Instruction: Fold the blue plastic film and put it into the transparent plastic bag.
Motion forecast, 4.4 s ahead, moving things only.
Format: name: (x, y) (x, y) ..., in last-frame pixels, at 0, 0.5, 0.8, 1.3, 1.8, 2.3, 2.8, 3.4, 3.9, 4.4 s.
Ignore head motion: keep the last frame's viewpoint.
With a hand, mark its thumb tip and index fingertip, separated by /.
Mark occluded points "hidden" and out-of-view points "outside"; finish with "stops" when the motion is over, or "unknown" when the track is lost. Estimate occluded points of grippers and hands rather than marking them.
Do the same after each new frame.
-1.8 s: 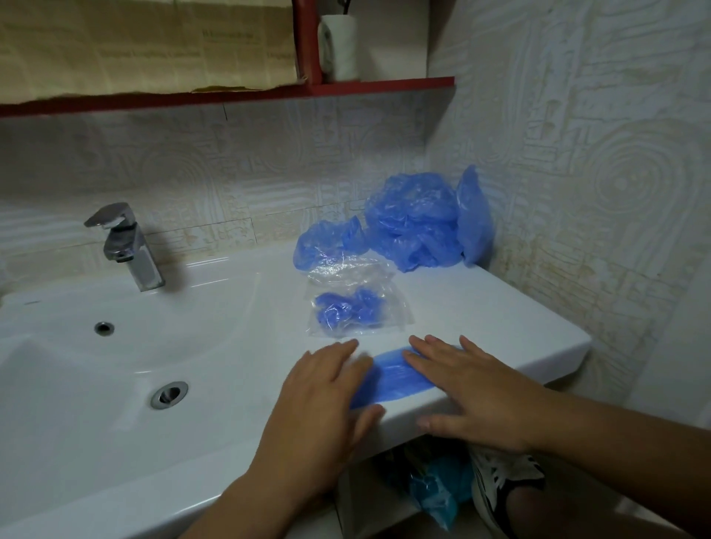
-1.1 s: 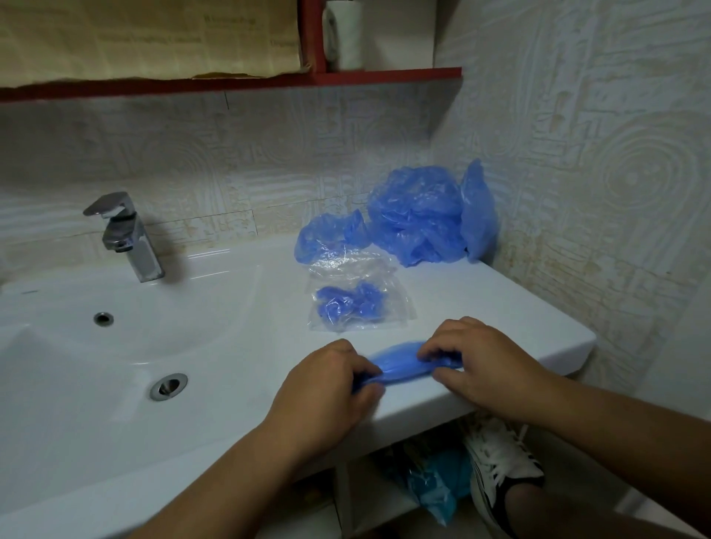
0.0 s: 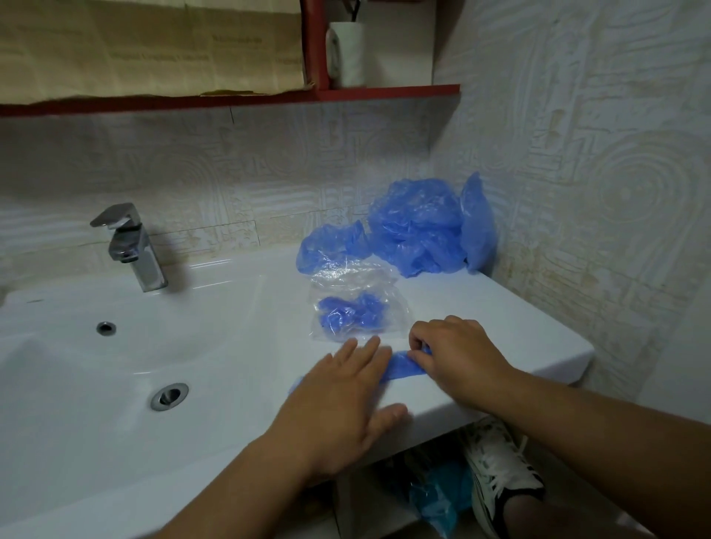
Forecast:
blue plastic film: (396, 366) (387, 372) (383, 372) (392, 368) (414, 372) (423, 364) (428, 347) stops
left hand: (404, 400)/(390, 340) (409, 435)/(385, 347) (380, 445)/(353, 350) (353, 392)/(377, 376) (400, 372)/(428, 379) (434, 392)/(435, 374) (427, 373)/(436, 370) (407, 385)/(425, 386) (417, 372)/(424, 384) (419, 375)/(424, 369)
right hand: (401, 347)/(410, 350) (390, 425)/(384, 354) (399, 412)/(393, 351) (423, 371)/(403, 343) (439, 364)/(416, 340) (425, 433)/(420, 409) (420, 391)/(438, 396) (421, 409)/(413, 380) (428, 370)/(427, 380) (427, 389)/(420, 371)

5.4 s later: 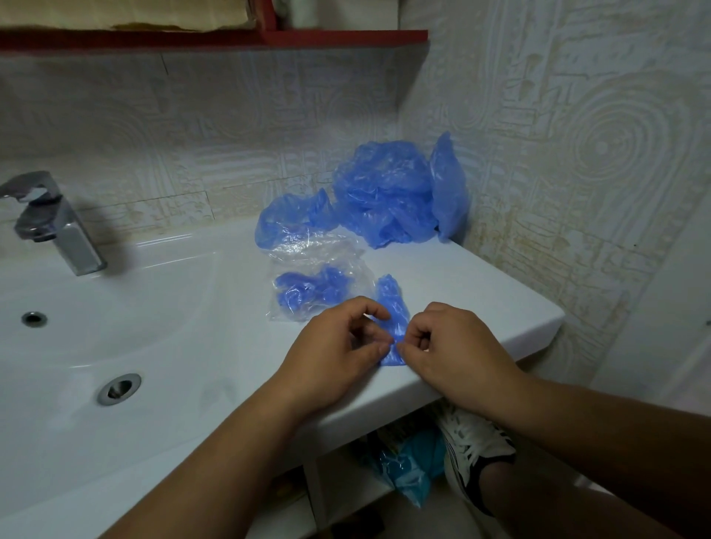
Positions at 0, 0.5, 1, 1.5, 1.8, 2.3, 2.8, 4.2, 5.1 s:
blue plastic film: (392, 320) (390, 318) (393, 325) (394, 327) (398, 337) (389, 333) (390, 344) (383, 366) (355, 361)
transparent zip bag with blue contents: (315, 289) (315, 289) (315, 289) (315, 289) (315, 289) (315, 289) (315, 289) (315, 289) (341, 287)
left hand: (386, 346)/(389, 324) (378, 347)/(390, 345) (400, 349)/(383, 359) (391, 348)/(385, 344) (404, 379)/(394, 353) (394, 348)/(372, 359) (402, 384)/(396, 360) (377, 346)/(364, 355) (343, 306)/(340, 266)
right hand: (398, 339)/(407, 350) (398, 351)/(392, 338) (404, 342)/(410, 358) (402, 346)/(395, 344) (406, 376)/(399, 354) (403, 350)/(404, 348) (404, 364)/(400, 365) (381, 376)/(371, 355) (374, 375)/(369, 365)

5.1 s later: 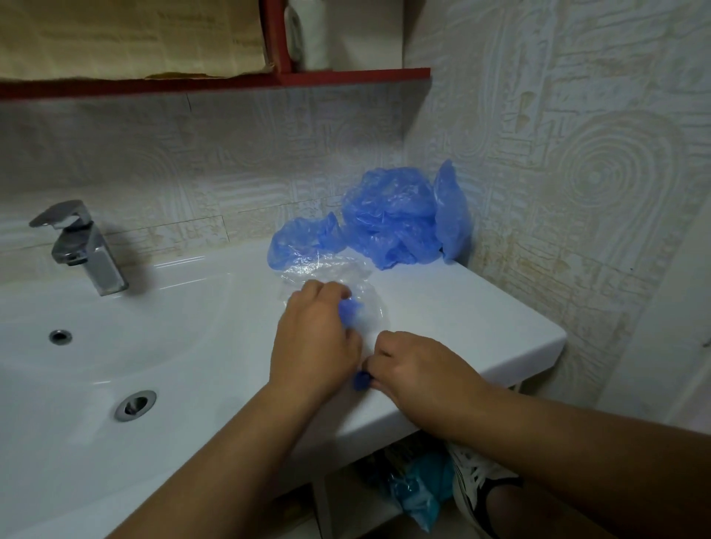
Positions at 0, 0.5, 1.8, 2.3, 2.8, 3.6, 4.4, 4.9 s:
blue plastic film: (362, 380) (402, 308) hidden hidden hidden hidden hidden hidden
transparent zip bag with blue contents: (349, 309) (336, 286) (321, 464) (317, 446) (315, 426) (347, 441) (343, 453) (304, 413)
left hand: (351, 327)/(348, 289) (349, 305)/(331, 268) (326, 340)/(365, 348) (322, 378)/(332, 334) (306, 342)/(325, 341) (337, 347)/(346, 349) (338, 348)/(344, 350) (266, 323)/(275, 321)
right hand: (381, 393)/(376, 384) (405, 304)/(403, 305) (336, 380)/(339, 372) (365, 365)/(364, 366) (365, 349)/(374, 351) (344, 355)/(341, 342) (349, 349)/(346, 354) (380, 335)/(380, 343)

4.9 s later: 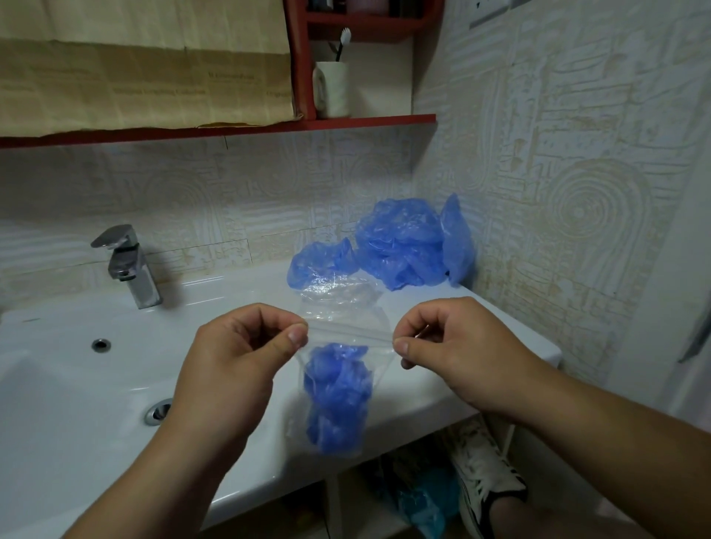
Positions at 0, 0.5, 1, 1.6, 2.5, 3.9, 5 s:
transparent zip bag with blue contents: (339, 389) (327, 407) (269, 337) (263, 259) (257, 267) stops
blue plastic film: (322, 262) (322, 262) (322, 262) (322, 262) (333, 233) (375, 391) (366, 378)
left hand: (301, 329)/(310, 326) (311, 329)/(315, 325) (269, 335)/(272, 336) (284, 262)/(289, 266) (295, 231)/(301, 219) (298, 242)/(312, 283) (345, 310)/(348, 309)
right hand: (393, 341)/(393, 347) (364, 349)/(356, 354) (362, 322)/(354, 317) (396, 323)/(389, 319) (382, 284)/(391, 289) (370, 326)/(362, 323) (377, 331)/(369, 335)

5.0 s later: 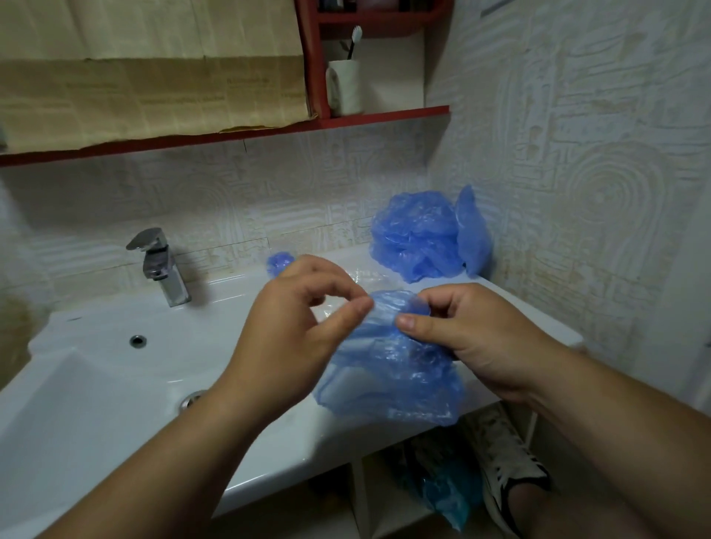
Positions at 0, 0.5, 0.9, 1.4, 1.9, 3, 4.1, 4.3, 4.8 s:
blue plastic film: (389, 361) (374, 372) (354, 364) (394, 387) (359, 326) (370, 365) (403, 360) (404, 358) (392, 348)
left hand: (367, 299)/(369, 299) (339, 289)/(342, 303) (304, 268)/(311, 290) (392, 315)/(379, 279) (305, 345)/(304, 338) (330, 351)/(332, 387) (403, 383)/(380, 339) (402, 380)/(384, 339) (391, 376)/(384, 337)
right hand: (397, 319)/(390, 324) (401, 381)/(391, 352) (417, 366)/(423, 378) (378, 342)/(369, 327) (408, 332)/(396, 324) (414, 388)/(396, 360) (420, 328)/(431, 341) (429, 314)/(432, 296) (383, 374)/(372, 340)

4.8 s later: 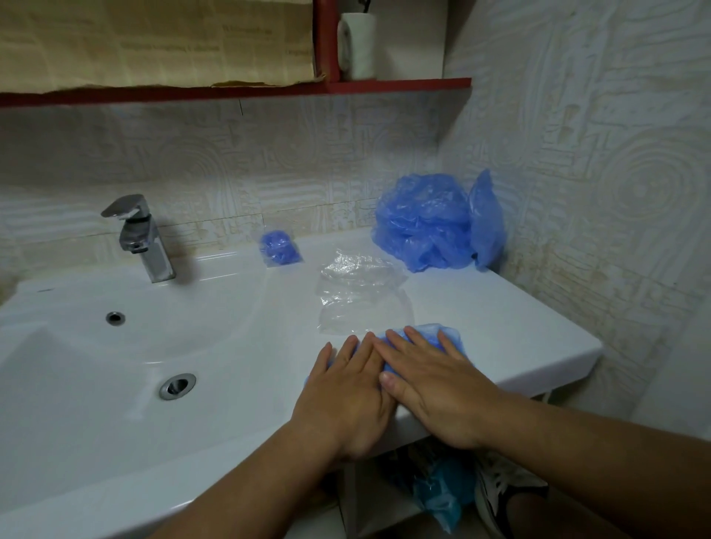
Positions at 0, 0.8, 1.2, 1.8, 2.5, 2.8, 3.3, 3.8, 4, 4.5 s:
blue plastic film: (398, 347) (414, 377) (416, 368) (389, 357) (380, 349) (392, 359) (380, 358) (381, 358) (394, 368) (410, 372)
left hand: (393, 376)/(387, 331) (408, 441)/(401, 383) (411, 406)/(400, 370) (337, 343)/(318, 370) (416, 399)/(406, 340) (400, 397)/(378, 339) (391, 392)/(367, 339) (369, 377)/(316, 339) (391, 388)/(365, 340) (408, 400)/(400, 370)
right hand: (387, 377)/(374, 335) (436, 435)/(420, 332) (451, 382)/(428, 352) (435, 334)/(433, 335) (387, 379)/(377, 332) (418, 391)/(403, 341) (377, 391)/(370, 336) (427, 384)/(421, 335) (427, 408)/(419, 340) (451, 378)/(427, 357)

